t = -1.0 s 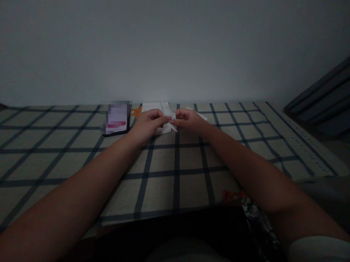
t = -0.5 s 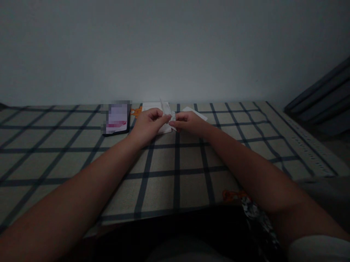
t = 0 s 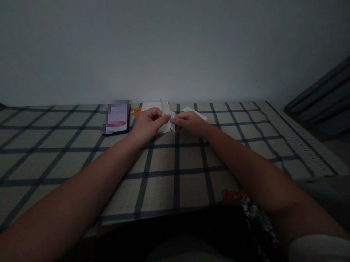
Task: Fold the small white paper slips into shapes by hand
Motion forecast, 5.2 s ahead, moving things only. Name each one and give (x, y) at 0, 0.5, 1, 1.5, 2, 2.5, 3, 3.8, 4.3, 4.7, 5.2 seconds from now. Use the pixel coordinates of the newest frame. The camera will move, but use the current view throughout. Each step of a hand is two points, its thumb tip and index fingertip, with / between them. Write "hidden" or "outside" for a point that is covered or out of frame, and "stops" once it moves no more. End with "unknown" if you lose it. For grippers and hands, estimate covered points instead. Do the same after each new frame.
left hand: (170, 117)/(162, 122) (175, 118)/(171, 120) (174, 118)/(167, 122) (174, 120)/(167, 122) (173, 119)/(166, 122) (171, 117)/(165, 122) (172, 118)/(164, 123) (174, 119)/(166, 123) (174, 119)/(168, 125) stops

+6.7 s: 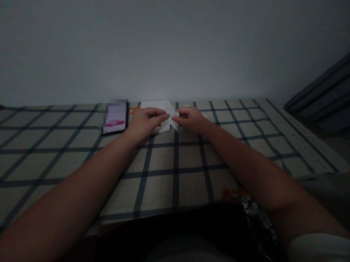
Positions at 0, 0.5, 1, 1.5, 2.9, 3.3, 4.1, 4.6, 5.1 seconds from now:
folded white paper: (171, 116) (170, 116) (169, 116) (168, 116) (168, 116) (166, 114) (165, 113) (164, 109) (165, 108)
left hand: (171, 116)/(167, 117) (169, 115)/(167, 117) (166, 115)/(164, 118) (165, 113)/(162, 121) (170, 117)/(162, 122) (171, 116)/(163, 123) (169, 114)/(163, 121) stops
right hand: (172, 119)/(179, 122) (172, 118)/(179, 122) (170, 120)/(178, 123) (170, 121)/(178, 124) (169, 125)/(176, 128) (168, 123)/(175, 128) (168, 123)/(174, 128) (170, 117)/(173, 126) (170, 119)/(173, 124)

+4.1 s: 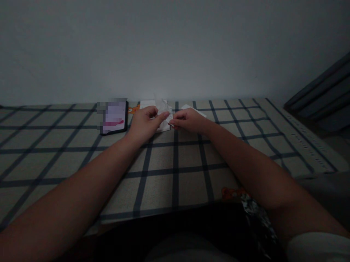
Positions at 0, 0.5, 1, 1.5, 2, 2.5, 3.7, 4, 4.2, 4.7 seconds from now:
folded white paper: (165, 112) (163, 109) (164, 108) (164, 108) (164, 107) (165, 105) (167, 104) (168, 104) (167, 107) (168, 107)
left hand: (169, 114)/(163, 120) (170, 115)/(162, 121) (171, 115)/(164, 120) (171, 116)/(164, 122) (171, 116)/(164, 122) (171, 117)/(168, 120) (170, 119)/(167, 123) (170, 121)/(168, 124) (172, 122)/(168, 127) (172, 122)/(168, 128)
right hand: (168, 123)/(174, 128) (170, 117)/(173, 125) (170, 118)/(173, 123) (168, 121)/(172, 126) (169, 120)/(172, 126) (170, 119)/(174, 125) (171, 119)/(173, 120) (172, 121)/(174, 122) stops

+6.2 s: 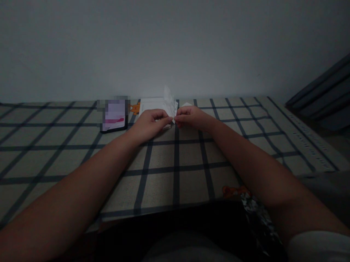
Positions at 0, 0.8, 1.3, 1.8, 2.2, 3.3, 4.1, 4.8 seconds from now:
folded white paper: (170, 104) (169, 106) (167, 110) (162, 104) (163, 104) (162, 106) (166, 107) (168, 104)

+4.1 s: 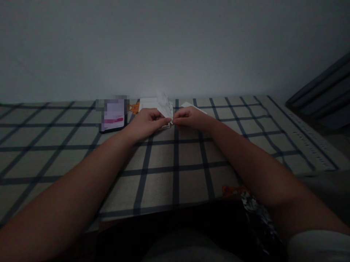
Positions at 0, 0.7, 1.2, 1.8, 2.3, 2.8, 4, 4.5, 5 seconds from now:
left hand: (171, 121)/(168, 124) (171, 120)/(167, 122) (172, 120)/(167, 122) (172, 120)/(167, 123) (170, 120)/(166, 122) (171, 118)/(165, 122) (171, 113)/(164, 118) stops

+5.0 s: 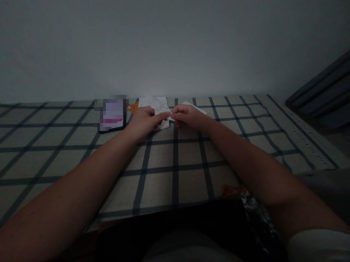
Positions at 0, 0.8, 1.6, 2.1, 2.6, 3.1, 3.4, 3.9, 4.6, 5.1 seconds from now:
folded white paper: (160, 108) (165, 111) (164, 107) (165, 110) (166, 116) (163, 108) (165, 110) (166, 110) (168, 111) (169, 113)
left hand: (170, 114)/(162, 120) (169, 111)/(163, 117) (159, 103)/(165, 108) (168, 104)/(168, 110) (170, 118)/(166, 121) (167, 109)/(165, 111) (168, 110)/(163, 114) (166, 113)/(162, 116) (172, 115)/(169, 117) (173, 117)/(170, 118)
right hand: (171, 116)/(174, 119) (169, 115)/(173, 114) (175, 115)/(172, 115) (173, 115)/(171, 114) (170, 114)/(168, 104) (171, 113)/(168, 111) (170, 116)/(166, 113) (170, 117)/(167, 116) (170, 113)/(171, 112) (171, 113)/(172, 111)

